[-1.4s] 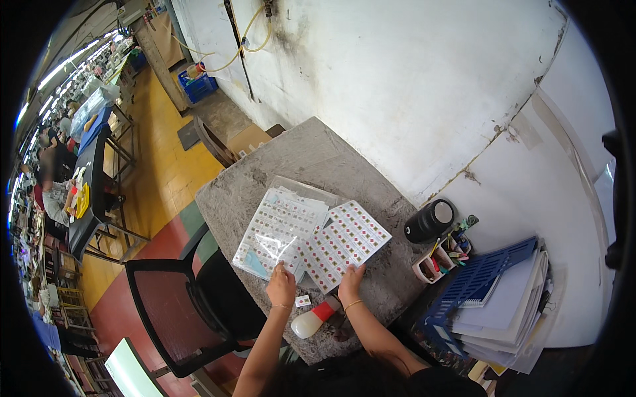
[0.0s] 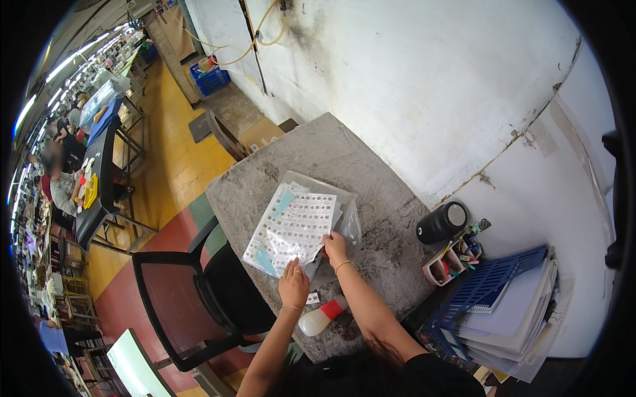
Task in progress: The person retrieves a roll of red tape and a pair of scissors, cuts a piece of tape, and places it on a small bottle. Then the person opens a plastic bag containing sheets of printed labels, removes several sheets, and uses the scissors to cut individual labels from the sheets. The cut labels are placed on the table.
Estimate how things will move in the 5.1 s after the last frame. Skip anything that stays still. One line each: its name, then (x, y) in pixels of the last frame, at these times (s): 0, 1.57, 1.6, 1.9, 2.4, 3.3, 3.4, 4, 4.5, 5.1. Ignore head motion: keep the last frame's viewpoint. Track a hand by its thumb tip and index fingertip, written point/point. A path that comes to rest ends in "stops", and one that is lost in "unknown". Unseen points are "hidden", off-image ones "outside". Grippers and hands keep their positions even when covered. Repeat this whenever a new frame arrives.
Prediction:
clear plastic bag of label sheets: (296, 228) (297, 235) (297, 234) (295, 229) (328, 266) outside outside outside outside hidden
translucent plastic folder: (556, 318) (556, 318) (556, 318) (556, 318) (556, 318) (552, 345) (554, 342) (528, 305) (531, 315) (522, 310)
left hand: (302, 272)/(300, 267) (282, 277)/(271, 266) (274, 274)/(267, 267) (261, 246)/(262, 245) (258, 260)/(271, 228) (503, 373)/(533, 369) (502, 375)/(524, 382) (481, 323)/(501, 311) (473, 339)/(490, 327) (463, 337)/(485, 337)
right hand: (322, 236)/(321, 239) (324, 239)/(317, 229) (326, 237)/(320, 226) (334, 262)/(337, 246) (364, 287)/(386, 262) outside outside outside outside unknown

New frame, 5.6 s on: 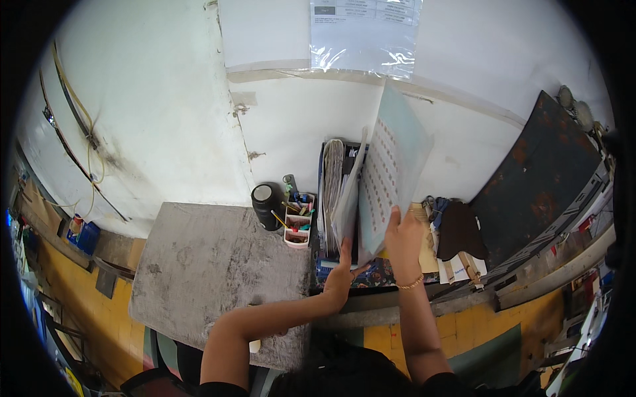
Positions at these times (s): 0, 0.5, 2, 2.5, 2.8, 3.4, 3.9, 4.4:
clear plastic bag of label sheets: (391, 169) (341, 165) hidden hidden hidden hidden hidden hidden
small printed label: (236, 327) (236, 327) (236, 327) (242, 325) (239, 325) (230, 327) (223, 338) (230, 340)
translucent plastic folder: (349, 197) hidden (361, 189) stops
left hand: (343, 276)/(360, 262) (339, 269)/(348, 256) (220, 332)/(221, 339) (242, 326)/(237, 322) (237, 321)/(233, 320) (234, 336)/(230, 330) (236, 340)/(224, 333) (242, 346)/(234, 338)
right hand: (394, 213)/(404, 195) (342, 219)/(351, 190) (296, 338)/(289, 335) (293, 341)/(285, 340) (288, 324)/(282, 323) (242, 326)/(242, 324) (231, 335)/(229, 331) (238, 339)/(238, 336)

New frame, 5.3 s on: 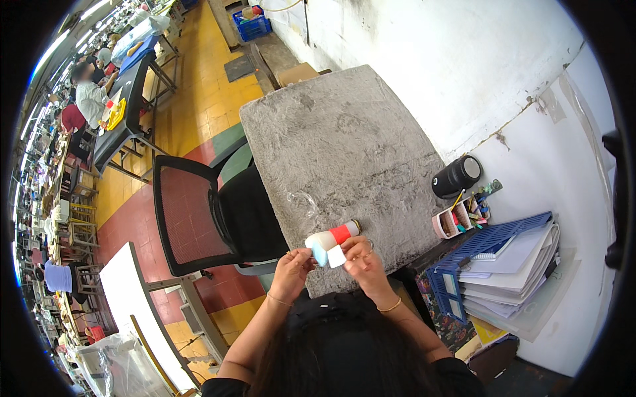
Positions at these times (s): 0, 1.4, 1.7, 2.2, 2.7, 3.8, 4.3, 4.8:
small white bottle with red tape: (331, 237) (331, 237) (331, 237) (331, 237) (336, 235) (336, 233) (338, 235) (309, 241)
small printed label: (336, 256) (347, 238) (346, 240) (349, 235) (348, 235) (345, 231) (347, 233) hidden
light blue label backing: (319, 255) (370, 261) (367, 262) hidden hidden hidden (367, 265) hidden
left hand: (305, 249)/(310, 252) (343, 242)/(343, 244) (342, 244)/(341, 245) (349, 259)/(349, 238) (327, 244)/(327, 226) (342, 240)/(336, 228) (345, 245)/(336, 230) (319, 249)/(306, 231)
right hand: (345, 264)/(348, 262) (361, 238)/(362, 238) (357, 243)/(358, 243) (357, 240)/(350, 242) (354, 241)/(354, 243) (348, 244)/(349, 250) (367, 267)/(372, 261) (351, 244)/(363, 251)

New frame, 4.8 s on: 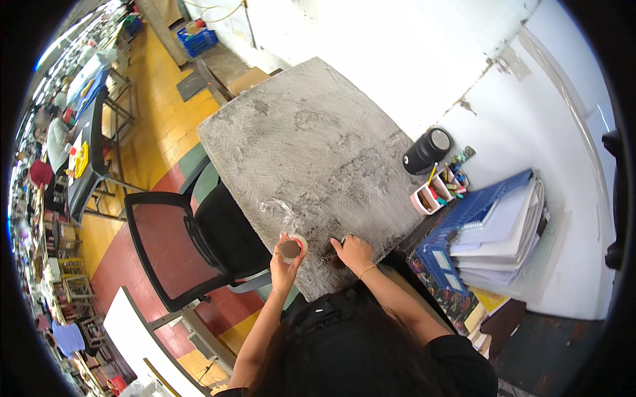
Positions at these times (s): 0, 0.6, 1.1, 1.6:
padlock with keys: (339, 255) (342, 234) (342, 280) (373, 286)
right hand: (335, 240)/(349, 244) (323, 240)/(334, 244) (348, 281)/(342, 285) (368, 284)/(370, 284)

